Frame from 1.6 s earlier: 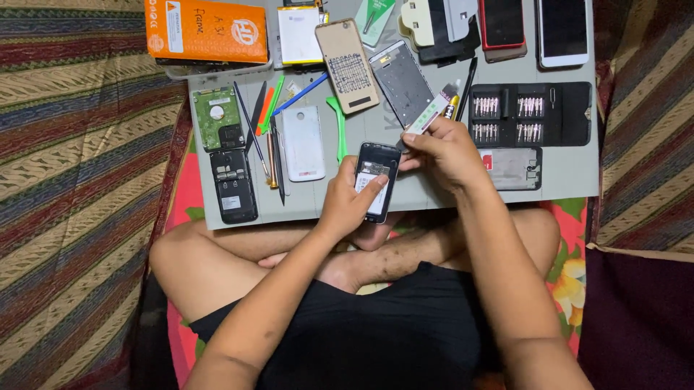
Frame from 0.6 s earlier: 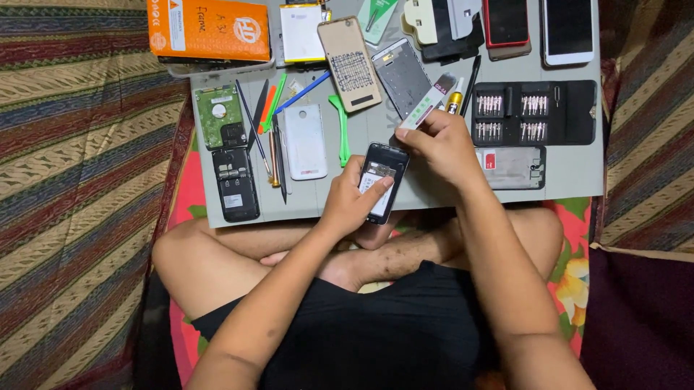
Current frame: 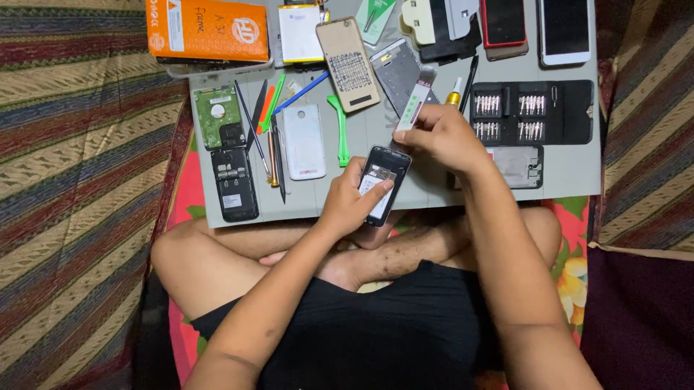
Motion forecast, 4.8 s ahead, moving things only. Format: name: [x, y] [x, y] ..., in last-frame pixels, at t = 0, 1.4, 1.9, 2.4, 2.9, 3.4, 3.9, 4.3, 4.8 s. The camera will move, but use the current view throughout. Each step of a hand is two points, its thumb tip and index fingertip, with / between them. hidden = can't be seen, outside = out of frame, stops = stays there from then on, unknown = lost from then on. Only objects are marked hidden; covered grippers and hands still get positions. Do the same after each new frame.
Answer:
black smartphone with open back and white label: [382, 185] [383, 186] [383, 186] [382, 187] [385, 189] [377, 176] [382, 170] stops
flat metal pry tool with printed label: [413, 107] [420, 108] [412, 111] [407, 120] [408, 111] [421, 151] stops
left hand: [386, 181]/[373, 171] [390, 185]/[376, 173] [388, 184]/[376, 172] [388, 184]/[376, 172] [389, 187]/[378, 173] [394, 186]/[363, 154] [388, 214]/[356, 146] [387, 208]/[358, 148] [272, 172]/[266, 174]
right hand: [396, 133]/[396, 128] [398, 133]/[401, 130] [392, 134]/[396, 136] [384, 135]/[399, 148] [390, 135]/[400, 141] [419, 181]/[430, 138] [411, 179]/[427, 149] [396, 179]/[408, 162] [389, 186]/[399, 169]

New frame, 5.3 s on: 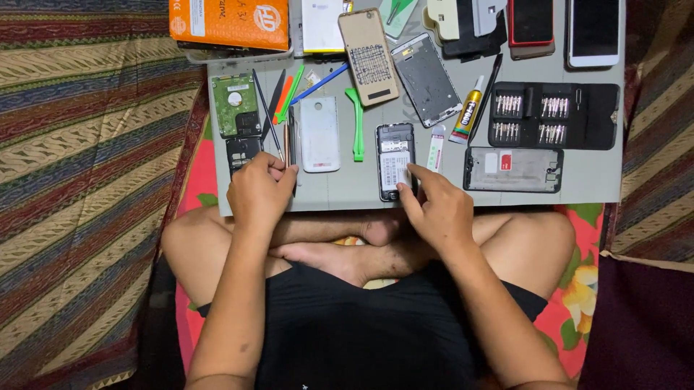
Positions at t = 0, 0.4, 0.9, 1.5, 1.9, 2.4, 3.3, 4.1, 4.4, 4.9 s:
gold precision screwdriver: [286, 146] [281, 149] [409, 118] [396, 108] [383, 114] [385, 114] [384, 112] [385, 120] [389, 114] [380, 117]
left hand: [292, 171]/[280, 171] [273, 163]/[266, 163] [399, 167]/[379, 135] [388, 185]/[382, 162] [388, 186]/[381, 163] [387, 187]/[381, 162] [383, 116]/[392, 101] [395, 120]/[393, 99] [397, 116]/[390, 93] [375, 128]/[389, 86]
right hand: [401, 184]/[410, 167] [406, 178]/[411, 162] [396, 125]/[393, 116] [378, 116]/[380, 113] [375, 121]/[377, 120] [376, 126]/[383, 131] [381, 123]/[380, 129] [384, 130]/[376, 120] [400, 118]/[396, 94] [384, 119]/[381, 117]

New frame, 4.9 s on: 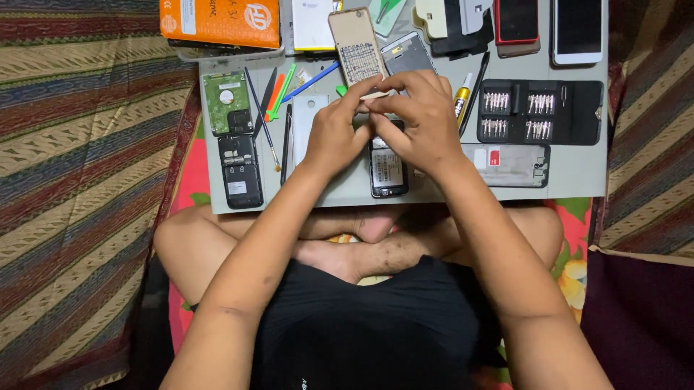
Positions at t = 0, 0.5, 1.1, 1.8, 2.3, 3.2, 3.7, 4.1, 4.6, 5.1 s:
gold precision screwdriver: [371, 110] [373, 110] [377, 109] [377, 110] [379, 109] [393, 100] [393, 102] [381, 111] stops
left hand: [367, 123]/[379, 80] [373, 113]/[376, 72] [371, 119]/[381, 83] [374, 118]/[383, 84] [371, 119]/[377, 86] [379, 174]/[373, 156] [378, 173]/[373, 157] [377, 173]/[372, 156] [376, 167]/[374, 151] [379, 114]/[372, 71]
right hand: [374, 112]/[371, 111] [382, 109]/[376, 112] [387, 108]/[378, 111] [388, 111]/[377, 111] [384, 112]/[378, 105] [381, 104]/[383, 99] [379, 108]/[382, 104] [372, 115]/[374, 115] [373, 117]/[374, 118] [385, 120]/[380, 107]

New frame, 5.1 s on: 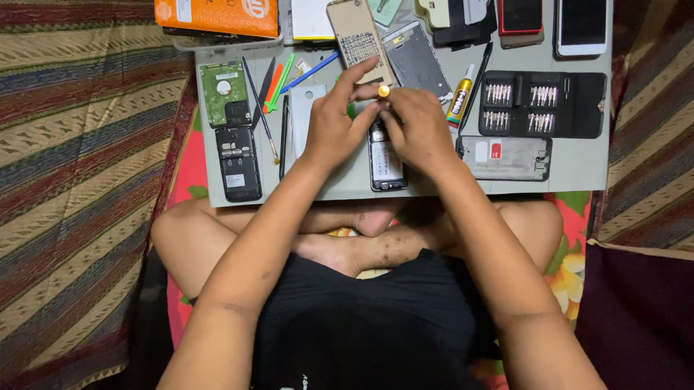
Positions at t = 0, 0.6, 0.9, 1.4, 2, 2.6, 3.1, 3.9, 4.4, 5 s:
gold precision screwdriver: [383, 99] [377, 97] [378, 95] [376, 97] [377, 97] [374, 104] [380, 98] [413, 93] [437, 94] [411, 117]
left hand: [379, 105]/[373, 60] [369, 104]/[381, 62] [374, 108]/[384, 62] [380, 104]/[375, 72] [376, 106]/[384, 67] [387, 118]/[378, 62] [380, 158]/[364, 112] [382, 131]/[369, 115] [378, 127]/[375, 123] [381, 137]/[379, 131]
right hand: [386, 112]/[381, 99] [413, 113]/[380, 86] [414, 111]/[379, 85] [410, 109]/[378, 89] [408, 108]/[380, 87] [389, 110]/[376, 93] [379, 102]/[385, 79] [423, 87]/[443, 71] [447, 95]/[473, 88] [412, 136]/[421, 143]

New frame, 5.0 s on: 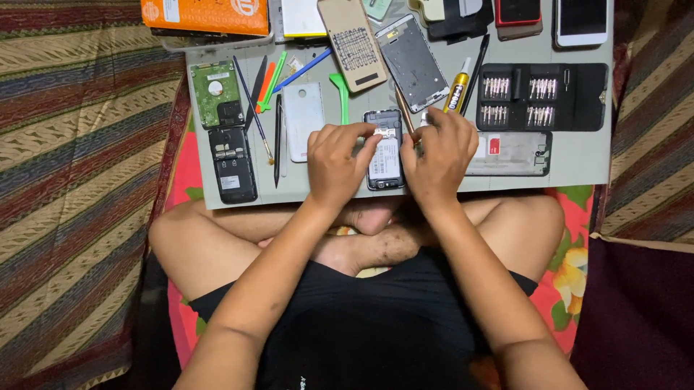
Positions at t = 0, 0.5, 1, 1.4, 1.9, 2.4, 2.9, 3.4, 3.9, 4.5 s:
black smartphone with open back and white label: [384, 149] [384, 149] [384, 149] [384, 149] [384, 149] [384, 149] [384, 152] [377, 172] [365, 180] [310, 191]
flat metal pry tool with printed label: [427, 138] [427, 138] [427, 138] [427, 138] [427, 138] [427, 138] [427, 138] [429, 145] [422, 147] [359, 139]
left hand: [377, 135]/[374, 130] [399, 153]/[402, 137] [402, 158]/[404, 140] [390, 154]/[391, 135] [378, 169]/[371, 151] [377, 166]/[371, 154] [389, 192]/[381, 180] [383, 199]/[358, 178] [366, 201]/[352, 163] [337, 196]/[300, 173]
right hand: [409, 134]/[418, 140] [404, 153]/[403, 147] [408, 156]/[411, 159] [429, 131]/[432, 139] [430, 80]/[432, 83] [447, 80]/[442, 75] [422, 147]/[425, 140] [415, 157]/[430, 153] [428, 157]/[429, 149] [359, 144]/[365, 132]

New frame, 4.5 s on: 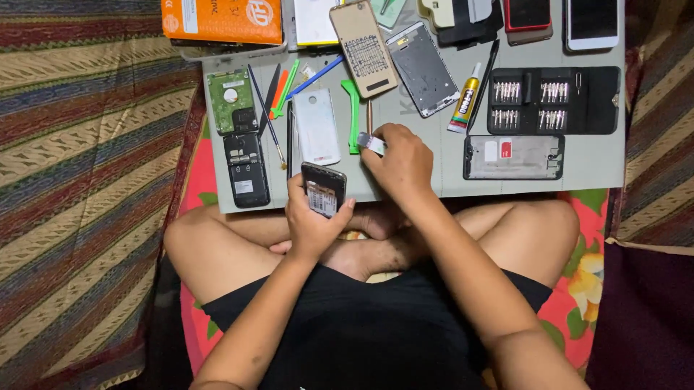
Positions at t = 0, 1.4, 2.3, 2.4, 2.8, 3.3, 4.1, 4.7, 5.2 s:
black smartphone with open back and white label: [322, 196] [375, 179] [383, 186] [385, 189] [384, 187] [383, 191] [388, 188] [395, 159] [354, 167]
flat metal pry tool with printed label: [374, 144] [491, 176] [474, 159] [468, 157] [471, 173] hidden [479, 157] [480, 172] [447, 209]
left hand: [349, 201]/[312, 178] [384, 199]/[374, 135] [404, 207]/[386, 138] [404, 212]/[387, 143] [404, 206]/[384, 140] [404, 210]/[391, 146] [401, 214]/[392, 151] [401, 189]/[353, 127] [358, 155]/[359, 164]
right hand: [370, 149]/[376, 138] [446, 172]/[439, 149] [436, 160]/[431, 145] [437, 162]/[433, 147] [436, 163]/[435, 150] [422, 164]/[425, 152] [443, 154]/[439, 145] [445, 154]/[448, 140] [412, 196]/[420, 183]

